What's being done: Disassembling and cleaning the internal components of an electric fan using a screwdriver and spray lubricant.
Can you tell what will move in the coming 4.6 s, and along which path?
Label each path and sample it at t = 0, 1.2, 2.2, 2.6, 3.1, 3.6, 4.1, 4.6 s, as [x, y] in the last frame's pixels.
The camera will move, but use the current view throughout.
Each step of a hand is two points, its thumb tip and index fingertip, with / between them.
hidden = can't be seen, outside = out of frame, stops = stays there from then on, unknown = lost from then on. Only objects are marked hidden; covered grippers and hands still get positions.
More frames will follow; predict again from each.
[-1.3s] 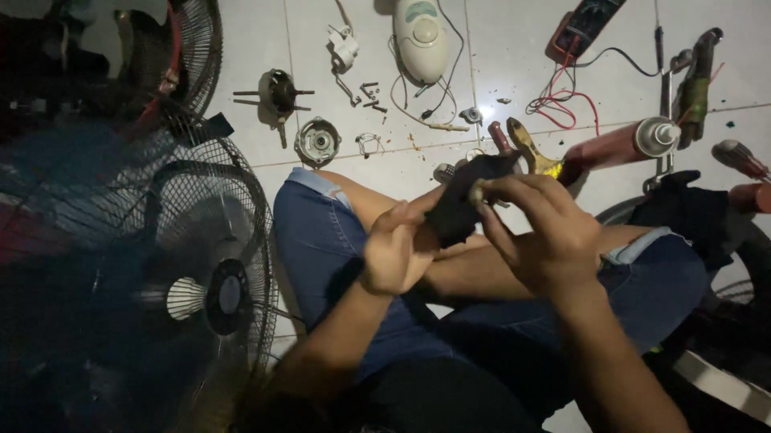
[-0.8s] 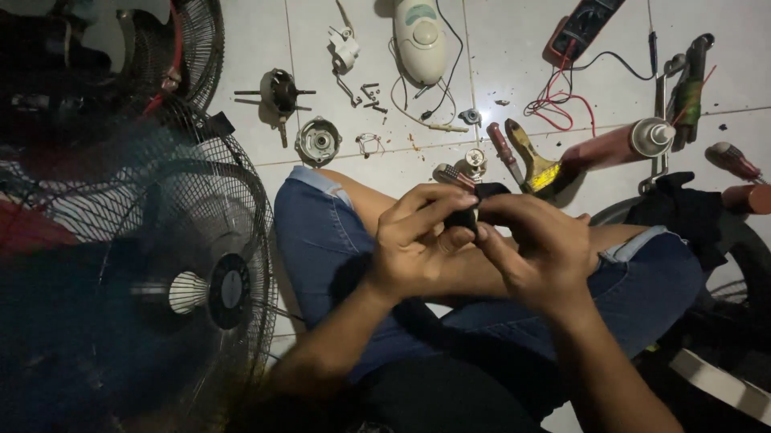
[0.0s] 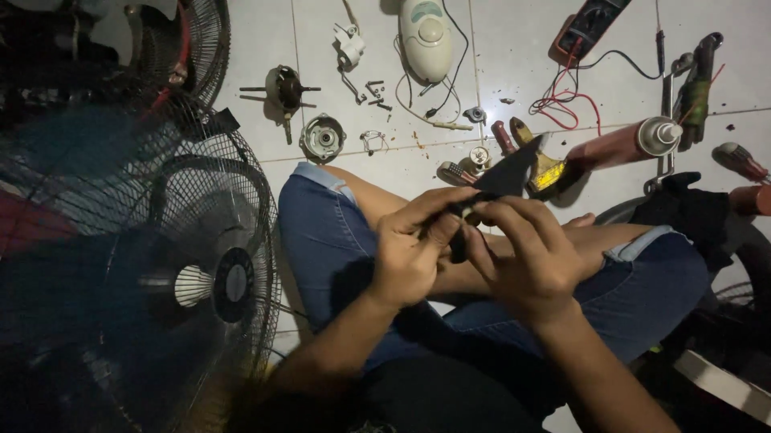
black cloth rag: [488, 195] [477, 224] [470, 217] [475, 229] [475, 230] [467, 249] [471, 232] [470, 247]
small yellowish plastic gear: [465, 215] hidden [493, 226] [485, 237] [475, 237] [477, 245] [476, 259] [478, 264]
left hand: [454, 212]/[468, 196] [477, 232]/[473, 207] [446, 227]/[469, 195] [492, 245]/[488, 212] [476, 246]/[481, 215] [478, 252]/[482, 227] [472, 259]/[471, 249] [469, 257]/[474, 251]
right hand: [476, 213]/[483, 201] [476, 236]/[490, 213] [499, 234]/[494, 212] [479, 232]/[476, 220] [480, 240]/[476, 236] [502, 238]/[500, 225] [492, 265]/[501, 240] [504, 257]/[542, 234]

